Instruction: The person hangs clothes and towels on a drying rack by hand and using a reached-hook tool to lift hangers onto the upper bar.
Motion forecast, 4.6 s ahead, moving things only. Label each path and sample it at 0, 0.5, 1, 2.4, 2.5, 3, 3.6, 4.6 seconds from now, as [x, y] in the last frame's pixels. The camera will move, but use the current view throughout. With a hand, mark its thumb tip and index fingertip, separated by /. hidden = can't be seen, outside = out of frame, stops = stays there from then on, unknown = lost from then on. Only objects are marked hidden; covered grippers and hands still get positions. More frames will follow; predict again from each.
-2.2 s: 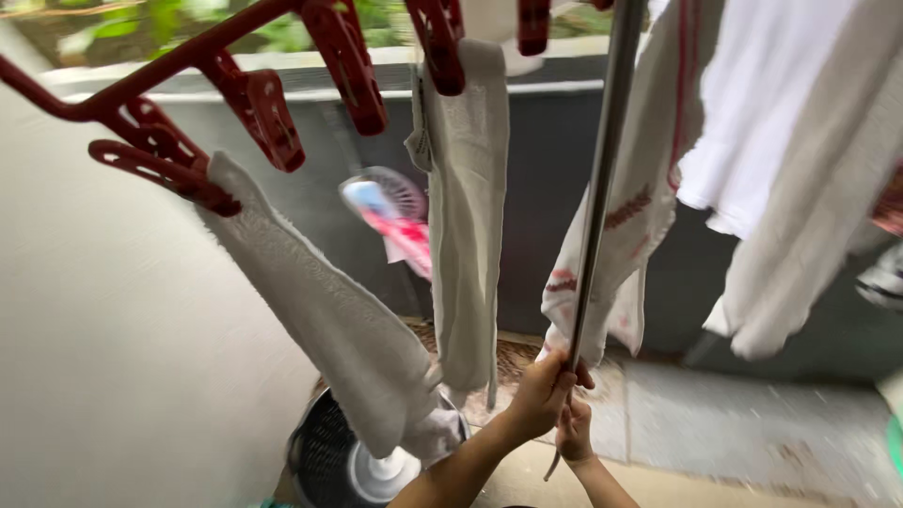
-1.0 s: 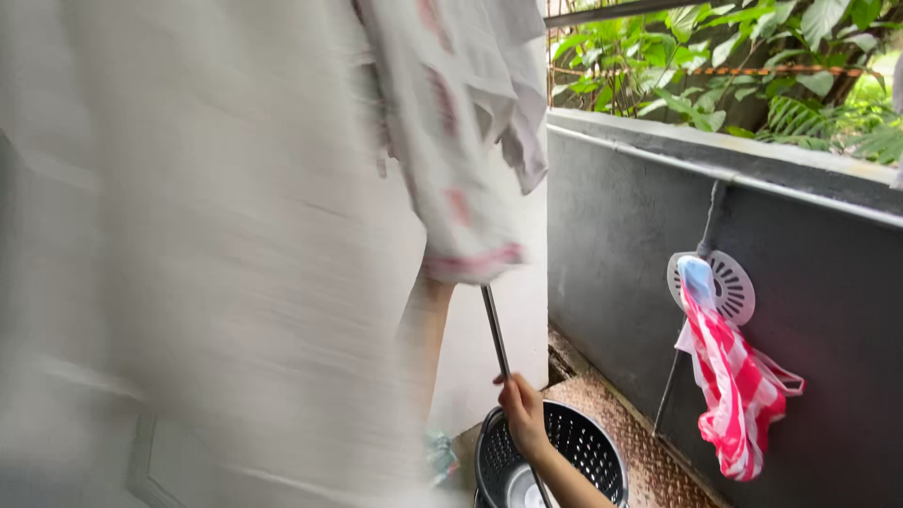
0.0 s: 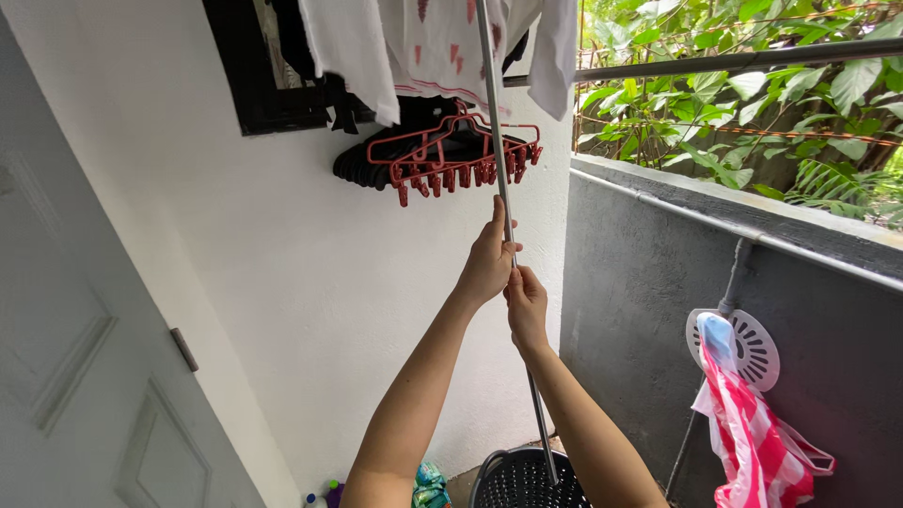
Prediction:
metal hook pole with red fork: [505, 212] [516, 212] [517, 221] [523, 260] [537, 272] outside outside hidden
red clip hanger with white cloths: [416, 42] [358, 77] [399, 96] [399, 96] [399, 96] hidden hidden hidden
left hand: [511, 240]/[497, 194] [522, 245]/[506, 200] [530, 301]/[516, 259] [562, 343]/[577, 332] [580, 383]/[596, 377] outside outside unknown
right hand: [513, 268]/[501, 281] [524, 273]/[510, 277] [532, 324]/[519, 330] [550, 481]/[557, 505] [563, 501]/outside outside outside unknown

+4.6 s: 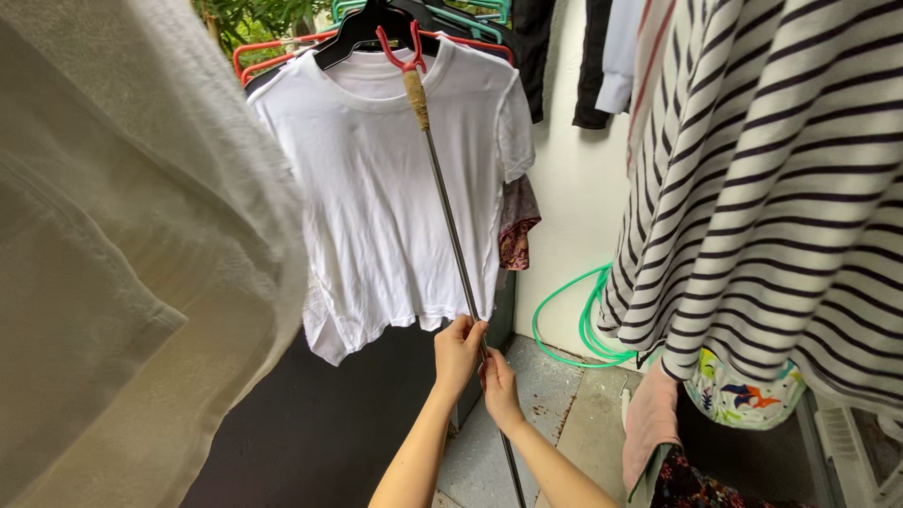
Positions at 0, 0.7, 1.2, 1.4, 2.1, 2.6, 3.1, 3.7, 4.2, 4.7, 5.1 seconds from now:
metal hook pole with red fork: [460, 261] [467, 279] [470, 281] [471, 282] [490, 265] [525, 286] [730, 246] outside outside [878, 301] [758, 365]
white T-shirt on black hanger: [395, 176] [395, 176] [395, 176] [399, 188] [420, 170] [501, 174] [780, 186] outside outside outside hidden
left hand: [483, 321]/[478, 331] [480, 307]/[479, 316] [482, 307]/[481, 313] [482, 307]/[481, 315] [496, 350]/[494, 350] [538, 413]/[537, 416] [795, 306]/[779, 324] outside [895, 347]/outside [870, 359]/[891, 287] [768, 426]/[772, 373]
right hand: [488, 357]/[475, 351] [485, 341]/[478, 335] [485, 340]/[477, 335] [485, 341]/[478, 336] [499, 376]/[489, 376] [530, 449]/[520, 434] [683, 502]/[656, 483] [828, 402]/[829, 345] [875, 357]/[852, 306] [845, 367]/[811, 332] [721, 465]/[685, 447]

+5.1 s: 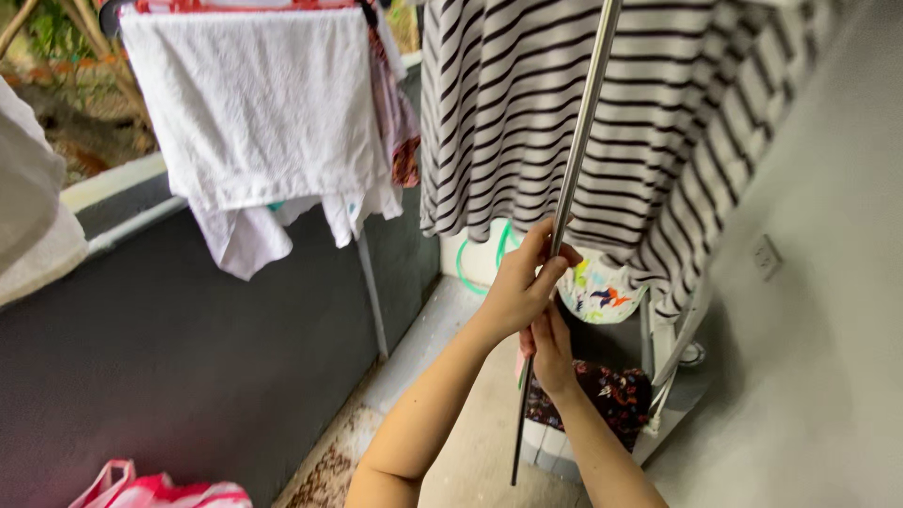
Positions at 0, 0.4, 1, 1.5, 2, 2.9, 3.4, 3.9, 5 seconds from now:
metal hook pole with red fork: [560, 226] [432, 291] [363, 232] [359, 209] [363, 210] [392, 229] [392, 271] [480, 199] [681, 88]
white towel on black hanger: [261, 106] [261, 106] [261, 106] [261, 106] [261, 106] [302, 95] [365, 214] [508, 124] hidden
left hand: [558, 261]/[561, 222] [446, 347]/[447, 344] [365, 239]/[367, 225] [363, 225]/[366, 214] [365, 224]/[368, 214] [412, 349]/[413, 332] [437, 442]/[445, 435] [481, 414]/[496, 396] [687, 247]/[698, 202]
right hand: [540, 310]/[520, 306] [442, 369]/[432, 361] [366, 249]/[361, 247] [365, 234]/[359, 229] [368, 233]/[363, 229] [396, 294]/[388, 294] [417, 387]/[407, 388] [500, 387]/[476, 351] [600, 339]/[578, 343]

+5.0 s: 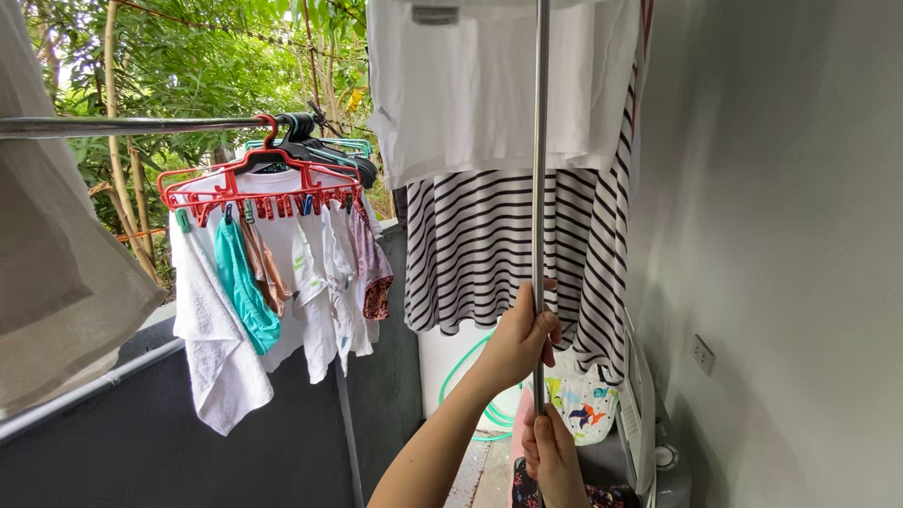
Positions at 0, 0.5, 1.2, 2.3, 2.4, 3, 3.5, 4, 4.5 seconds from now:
metal hook pole with red fork: [539, 233] [534, 250] [532, 325] [359, 468] [358, 461] [341, 403] [339, 395] [342, 391] [343, 388]
white towel on black hanger: [487, 11] [495, 46] hidden hidden hidden hidden hidden hidden hidden
left hand: [551, 312]/[554, 287] [547, 312]/[549, 295] [535, 375]/[539, 357] outside outside [350, 461]/[351, 466] [353, 458]/[352, 461] stops
right hand: [539, 414]/[526, 422] [538, 416]/[524, 426] [527, 475]/[512, 495] outside outside [353, 492]/outside [357, 478]/[347, 486] stops

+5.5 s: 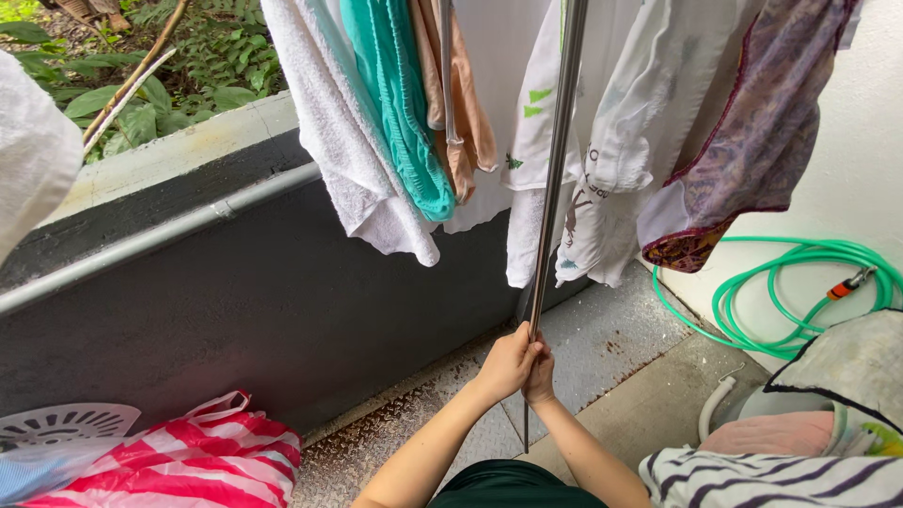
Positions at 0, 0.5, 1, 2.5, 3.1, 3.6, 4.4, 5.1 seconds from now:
metal hook pole with red fork: [550, 219] [544, 206] [578, 209] outside outside hidden hidden hidden
red clip hanger with teal and purple underwear: [522, 120] [524, 123] [539, 136] outside hidden hidden hidden hidden
left hand: [540, 342]/[537, 338] [544, 343]/[541, 339] [554, 368]/[551, 362] outside unknown
right hand: [532, 341]/[517, 331] [528, 343]/[522, 335] [531, 355]/[526, 352] outside outside unknown

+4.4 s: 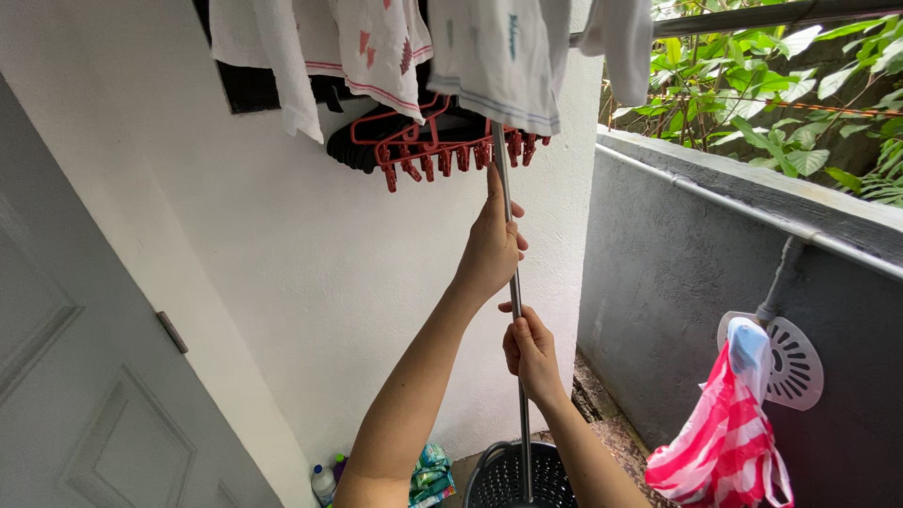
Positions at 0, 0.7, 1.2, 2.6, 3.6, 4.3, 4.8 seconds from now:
metal hook pole with red fork: [512, 254] [503, 267] [523, 256] [700, 321] hidden hidden hidden
red clip hanger with teal and purple underwear: [508, 56] [307, 98] [307, 98] hidden hidden hidden hidden
left hand: [511, 223]/[492, 162] [555, 394]/[552, 393] [537, 230]/[508, 186] [705, 416]/[706, 422] unknown
right hand: [518, 317]/[500, 309] [548, 488]/outside [537, 338]/[527, 362] [659, 507]/[639, 504] outside unknown

